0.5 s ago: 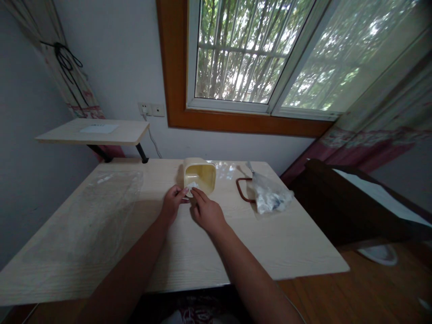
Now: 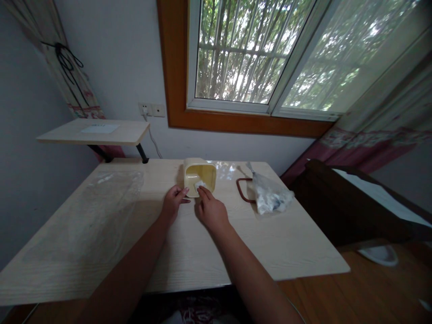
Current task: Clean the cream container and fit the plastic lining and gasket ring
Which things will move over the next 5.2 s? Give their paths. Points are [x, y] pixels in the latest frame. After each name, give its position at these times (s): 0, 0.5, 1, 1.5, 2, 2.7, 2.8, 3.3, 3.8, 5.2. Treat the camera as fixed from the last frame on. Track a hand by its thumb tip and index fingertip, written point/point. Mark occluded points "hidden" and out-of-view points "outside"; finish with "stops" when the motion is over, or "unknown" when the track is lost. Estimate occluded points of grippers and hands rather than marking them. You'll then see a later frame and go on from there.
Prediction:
small white wipe: [200, 184] [197, 186] [194, 188] [201, 185] [195, 187] [200, 185] [201, 185] [193, 189] [191, 189] [193, 177]

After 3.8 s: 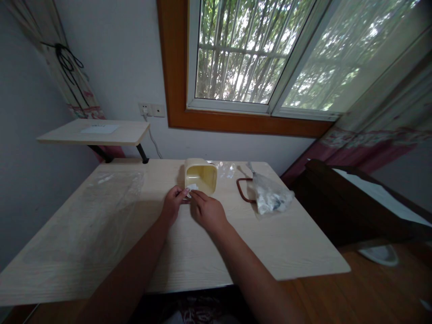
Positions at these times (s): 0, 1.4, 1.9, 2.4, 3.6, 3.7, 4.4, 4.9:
small white wipe: [192, 189] [193, 178] hidden hidden [192, 191] [192, 191] [205, 185] [203, 184]
right hand: [196, 204]/[189, 192] [191, 189]/[192, 186] [194, 188]/[196, 186] [194, 187]/[196, 185] [201, 205]/[191, 196] [204, 206]/[192, 196] [211, 201]/[206, 190] [206, 201]/[203, 188]

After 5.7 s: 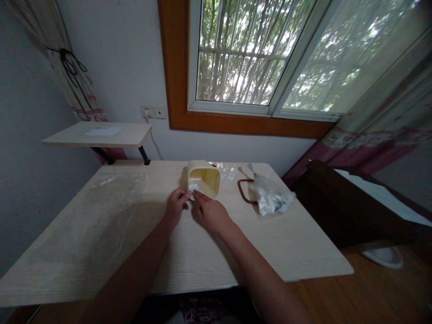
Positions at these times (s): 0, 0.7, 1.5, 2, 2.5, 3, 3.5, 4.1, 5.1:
small white wipe: [194, 188] [205, 186] [194, 187] [194, 191] [203, 189] [204, 189] [198, 188] [194, 191] [205, 189]
right hand: [199, 208]/[191, 192] [209, 205]/[206, 191] [197, 208]/[193, 191] [202, 211]/[195, 194] [210, 211]/[203, 194] [208, 208]/[204, 193] [202, 208]/[198, 192] [201, 211]/[194, 194] [209, 210]/[204, 194]

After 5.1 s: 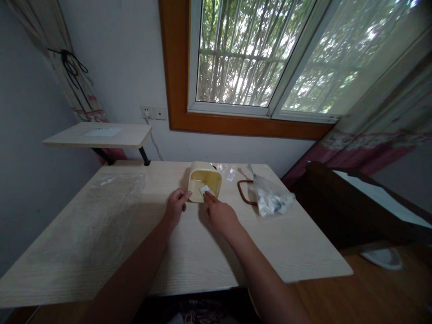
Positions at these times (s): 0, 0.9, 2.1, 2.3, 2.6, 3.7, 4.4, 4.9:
cream plastic container: [205, 182] [202, 180] [197, 180] [197, 181] [195, 182] [198, 182] stops
small white wipe: [205, 190] [192, 191] [202, 189] [204, 188] [203, 188] [192, 190] stops
left hand: [191, 192]/[185, 199] [189, 191]/[185, 198] [186, 187]/[190, 194] [177, 186]/[179, 192] [179, 187]/[175, 188] [184, 188]/[181, 195] stops
right hand: [209, 210]/[204, 194] [197, 212]/[191, 194] [208, 199]/[201, 194] [209, 198]/[202, 193] [208, 199]/[202, 195] [195, 209]/[191, 194] [192, 210]/[189, 194] [195, 208]/[193, 192]

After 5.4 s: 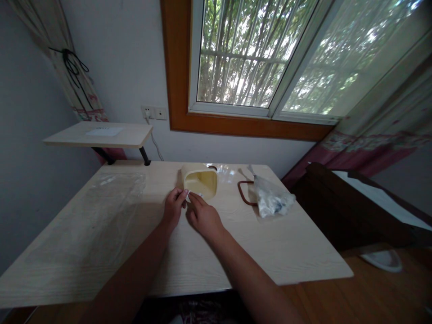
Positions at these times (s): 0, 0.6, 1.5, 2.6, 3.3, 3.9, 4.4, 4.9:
small white wipe: [188, 195] [201, 191] [192, 195] [202, 191] [191, 195] [191, 196] [199, 193] [204, 191]
right hand: [192, 211]/[188, 194] [202, 208]/[199, 192] [196, 210]/[193, 194] [205, 208]/[202, 192] [197, 213]/[193, 194] [199, 212]/[193, 196] [203, 209]/[199, 193] [205, 208]/[204, 192]

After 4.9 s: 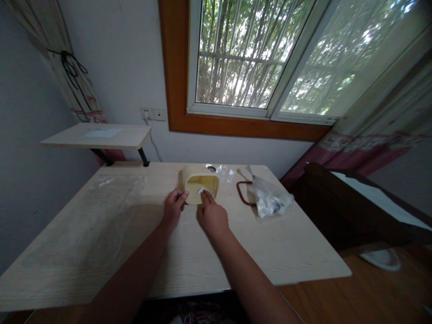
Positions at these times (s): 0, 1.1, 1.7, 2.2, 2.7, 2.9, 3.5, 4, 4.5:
small white wipe: [203, 192] [191, 196] [188, 197] [187, 197] [187, 196] [188, 196] [202, 188] [201, 191] [191, 194]
right hand: [203, 208]/[203, 192] [197, 212]/[192, 196] [195, 214]/[189, 197] [193, 214]/[188, 195] [193, 206]/[188, 193] [193, 205]/[190, 192] [205, 204]/[202, 190] [202, 207]/[200, 192] [194, 210]/[188, 195]

